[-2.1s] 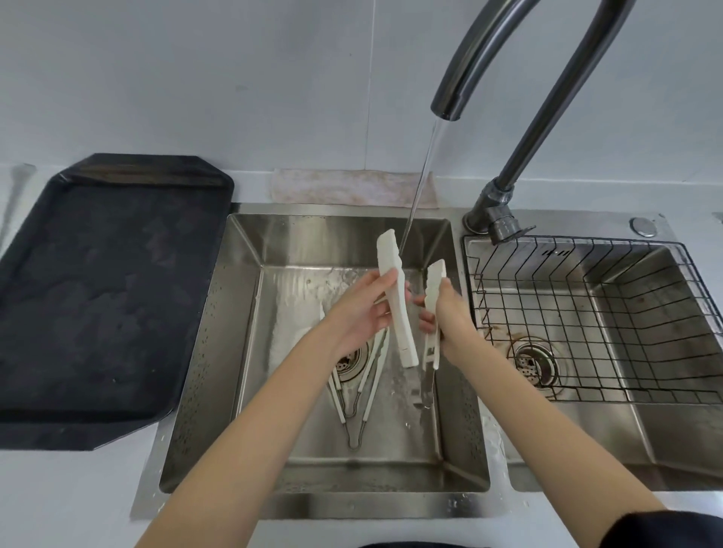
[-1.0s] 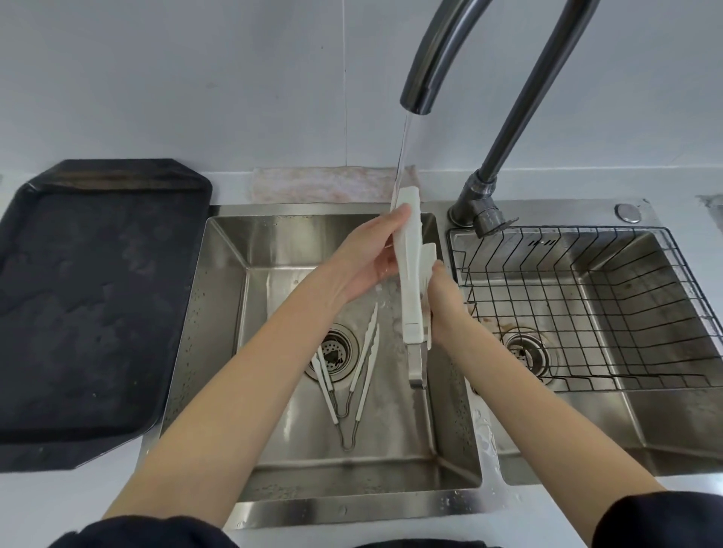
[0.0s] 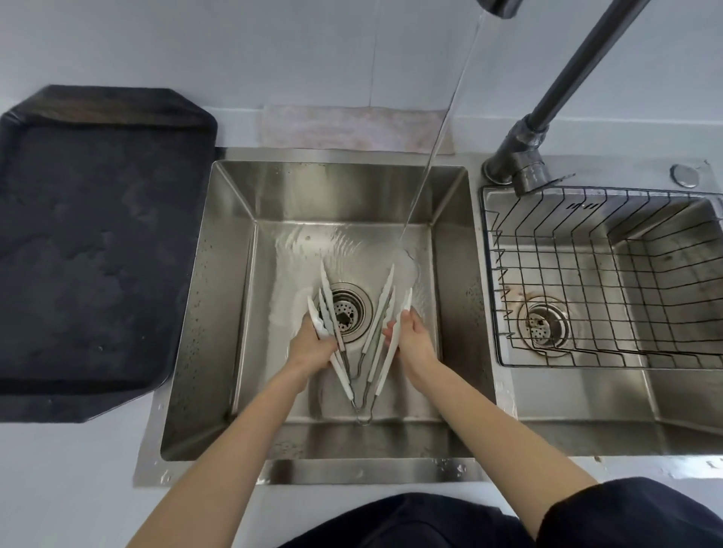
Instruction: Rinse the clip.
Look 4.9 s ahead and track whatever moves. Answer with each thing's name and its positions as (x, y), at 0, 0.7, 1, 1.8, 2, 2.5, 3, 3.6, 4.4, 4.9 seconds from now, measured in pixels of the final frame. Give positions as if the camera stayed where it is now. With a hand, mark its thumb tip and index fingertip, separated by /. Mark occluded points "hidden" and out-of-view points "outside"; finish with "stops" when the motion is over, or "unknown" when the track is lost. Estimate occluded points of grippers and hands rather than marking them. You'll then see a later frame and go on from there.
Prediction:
white tongs: (361, 356) (353, 356) (351, 359) (348, 357) (352, 353) (378, 306) (407, 271) (403, 287) (433, 292) (440, 278)
nested pair of white tongs: (358, 325) (358, 325) (358, 325) (353, 329) (359, 325) (373, 266) (394, 222) (398, 239) (448, 243) (447, 234)
left hand: (333, 337)/(325, 312) (333, 332)/(322, 322) (328, 333)/(325, 328) (344, 321)/(313, 314) (346, 324)/(316, 313) (363, 281)/(361, 271) (390, 242)/(389, 232) (388, 240)/(389, 233) (467, 109)/(451, 166) (437, 165)/(421, 150)
right hand: (403, 314)/(400, 306) (397, 327)/(400, 323) (382, 328)/(388, 324) (364, 321)/(394, 307) (367, 321)/(396, 306) (382, 270)/(393, 251) (405, 200)/(410, 194) (429, 198)/(423, 205) (492, 208)/(467, 217) (507, 188)/(494, 197)

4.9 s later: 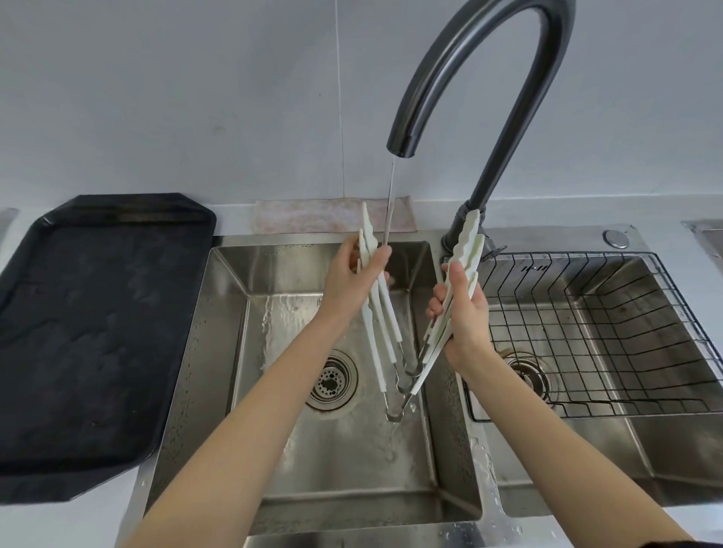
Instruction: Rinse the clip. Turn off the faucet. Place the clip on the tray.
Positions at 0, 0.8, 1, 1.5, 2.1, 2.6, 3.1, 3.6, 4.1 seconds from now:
white tongs: (404, 339) (384, 352) (382, 350) (370, 353) (365, 365) (346, 364) (221, 337) (136, 318) (144, 329)
nested pair of white tongs: (413, 299) (382, 306) (379, 307) (368, 309) (365, 317) (343, 322) (217, 293) (137, 278) (141, 288)
left hand: (390, 246)/(379, 234) (363, 303)/(363, 301) (360, 302)/(359, 301) (349, 307)/(346, 306) (352, 317)/(348, 305) (323, 316)/(322, 311) (183, 283)/(192, 275) (114, 270)/(127, 269) (119, 287)/(123, 292)
right hand: (451, 260)/(442, 268) (486, 251)/(493, 244) (486, 246)/(479, 241) (449, 253)/(471, 245) (378, 319)/(374, 328) (358, 316)/(359, 321) (232, 292)/(230, 292) (145, 285)/(149, 283) (144, 285)/(163, 286)

